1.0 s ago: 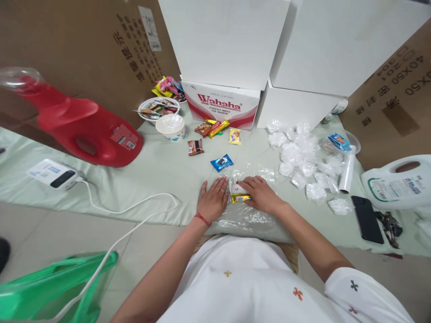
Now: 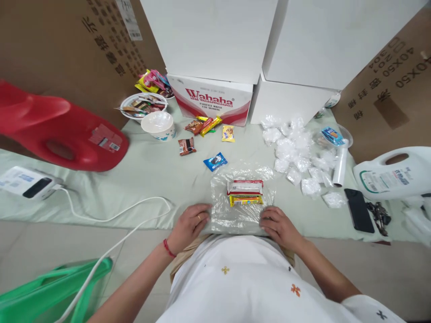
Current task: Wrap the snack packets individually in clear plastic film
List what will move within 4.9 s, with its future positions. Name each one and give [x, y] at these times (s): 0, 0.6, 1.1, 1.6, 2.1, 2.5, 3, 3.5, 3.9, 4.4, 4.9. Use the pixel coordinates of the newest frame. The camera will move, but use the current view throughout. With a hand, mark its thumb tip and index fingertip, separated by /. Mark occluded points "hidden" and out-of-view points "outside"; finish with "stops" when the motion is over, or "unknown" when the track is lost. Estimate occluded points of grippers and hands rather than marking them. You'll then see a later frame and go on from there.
bundle of red, green and yellow snack packets: [245, 192] [245, 192] [248, 191] [248, 193] [242, 191] [244, 191] [245, 188] [248, 191] [252, 188] [250, 184] [260, 183]
clear plastic film sheet: [242, 203] [245, 183] [244, 182] [243, 187] [240, 191] [246, 190] [249, 188] [251, 191] [253, 189] [250, 184] [260, 183]
left hand: [206, 218]/[210, 219] [219, 195]/[221, 197] [241, 204]/[250, 196] [241, 195]/[250, 189] [199, 179]/[207, 178] [230, 187]/[225, 194] [237, 187]/[230, 178] [247, 192]/[236, 189] [249, 196]/[248, 190] [259, 201]/[262, 203] [250, 186]/[246, 186]
right hand: [264, 228]/[258, 224] [269, 185]/[265, 187] [261, 166]/[258, 159] [248, 181]/[244, 182] [246, 202]/[235, 199] [245, 200]/[234, 197] [245, 204]/[238, 197] [268, 189]/[266, 172] [265, 189]/[264, 191] [260, 187]/[255, 187] [264, 183]/[264, 179]

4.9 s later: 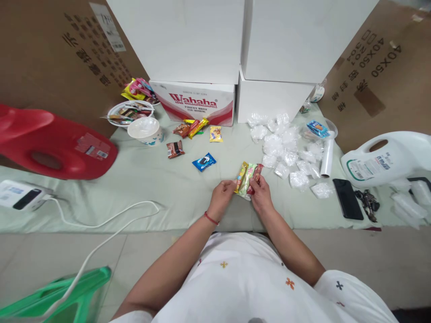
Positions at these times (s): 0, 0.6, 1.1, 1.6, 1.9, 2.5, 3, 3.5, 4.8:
bundle of red, green and yellow snack packets: [248, 179] [266, 166] [319, 123] [322, 125] stops
clear plastic film sheet: [248, 179] [266, 166] [319, 123] [323, 125] [323, 125] [323, 125] [323, 125] [323, 125] hidden
white paper cup: [145, 131] [145, 131] [145, 131] [145, 131] [145, 131] [147, 133] [229, 196] [228, 201] [229, 203]
crumpled plastic film wad: [144, 127] [144, 127] [144, 127] [144, 127] [144, 127] [146, 129] [185, 160] [228, 195] [240, 155]
crumpled plastic film wad: [322, 190] [322, 190] [322, 190] [322, 190] [322, 190] [322, 190] [322, 190] [322, 190] [296, 145]
crumpled plastic film wad: [298, 179] [298, 179] [298, 179] [298, 179] [298, 179] [298, 179] [298, 179] [298, 179] [279, 157]
left hand: [237, 183]/[234, 183] [236, 184]/[230, 178] [216, 203]/[219, 200] [213, 199]/[216, 197] [177, 166]/[175, 162] [134, 135]/[132, 137] [216, 189]/[217, 190] [216, 193]/[219, 194] [219, 200]/[222, 200]
right hand: [249, 179]/[251, 175] [271, 166]/[271, 161] [321, 110]/[326, 115] [311, 131]/[306, 138] [242, 206]/[236, 197] [246, 202]/[239, 198] [230, 196]/[223, 191] [234, 194]/[231, 186] [288, 145]/[291, 144]

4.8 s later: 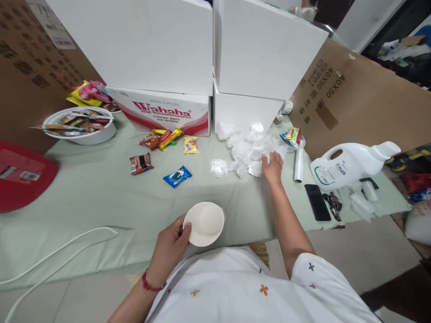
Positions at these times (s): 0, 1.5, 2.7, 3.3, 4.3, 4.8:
white paper cup: [204, 224] [291, 118] stops
crinkled clear plastic film sheet: hidden [241, 172] [241, 171] [220, 211] [226, 211] [218, 206]
left hand: [193, 222]/[197, 219] [189, 230]/[192, 226] [188, 231]/[192, 229] [223, 204]/[221, 209] [194, 200]/[203, 217] [215, 207]/[212, 211]
right hand: [263, 156]/[267, 154] [301, 119]/[297, 120] [238, 174]/[242, 170] [229, 216]/[223, 208] [249, 199]/[249, 203] [245, 204]/[242, 199]

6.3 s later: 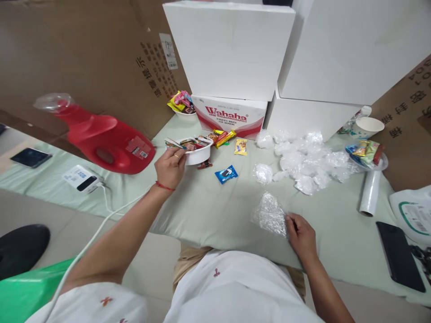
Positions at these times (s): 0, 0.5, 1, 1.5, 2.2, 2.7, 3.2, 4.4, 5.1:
crinkled clear plastic film sheet: [270, 214] [270, 214] [249, 210] stops
round white plastic bowl: [193, 151] [233, 120] [267, 146] [374, 196] [378, 165] [377, 150] [368, 157] [363, 156] [363, 156]
rectangular white container: [185, 110] [185, 110] [185, 110] [185, 110] [185, 110] [185, 110] [185, 110] [183, 109] [174, 152]
bunch of red and green snack packets: [191, 144] [226, 146] [232, 148] stops
bunch of pink and yellow snack packets: [182, 102] [182, 102] [182, 102] [182, 102] [182, 102] [182, 102] [182, 102] [180, 102] [171, 146]
left hand: [185, 156]/[187, 153] [216, 123]/[212, 130] [247, 155]/[247, 157] [257, 212]/[256, 219] [255, 222]/[257, 227] [255, 220]/[256, 226] [254, 220]/[257, 225] [192, 126]/[189, 114] [188, 164]/[190, 165]
right hand: [288, 219]/[285, 218] [289, 218]/[285, 217] [299, 213]/[298, 193] [372, 221]/[369, 223] [371, 180]/[368, 179] [359, 161]/[357, 159] [361, 169]/[358, 167] [284, 219]/[282, 216] [285, 217]/[282, 214]

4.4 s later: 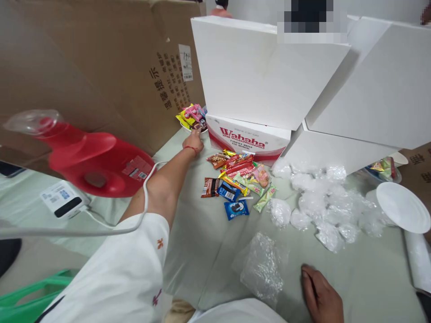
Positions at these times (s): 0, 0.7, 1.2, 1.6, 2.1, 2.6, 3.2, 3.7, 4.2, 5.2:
rectangular white container: [195, 126] [180, 182] [249, 173] [264, 170] [383, 274] outside [417, 202] outside [422, 154] [422, 154]
bunch of pink and yellow snack packets: [193, 117] [177, 170] [196, 167] [213, 165] [238, 169] stops
left hand: [202, 143]/[201, 130] [194, 193]/[196, 192] [221, 182]/[220, 183] [242, 176]/[240, 184] [277, 257]/[277, 246] [247, 273]/[254, 271] stops
right hand: [305, 278]/[300, 269] [307, 277]/[301, 267] [308, 277]/[301, 265] [315, 280]/[307, 269] outside outside [407, 225]/[402, 219] outside unknown

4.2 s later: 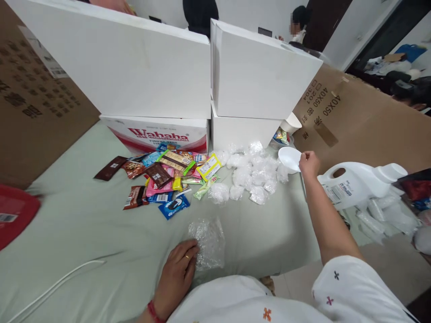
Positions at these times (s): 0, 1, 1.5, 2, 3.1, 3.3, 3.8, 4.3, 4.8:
crinkled clear plastic film sheet: [207, 242] [207, 242] [207, 242] [207, 242] [209, 229] [214, 229] [215, 233] [218, 237] [217, 221]
left hand: [192, 256]/[200, 251] [194, 255]/[201, 249] [194, 254]/[201, 249] [192, 256]/[200, 250] [193, 245]/[195, 250] [207, 247]/[202, 250] [202, 228]/[200, 235] [203, 237]/[203, 241] [176, 244]/[173, 246]

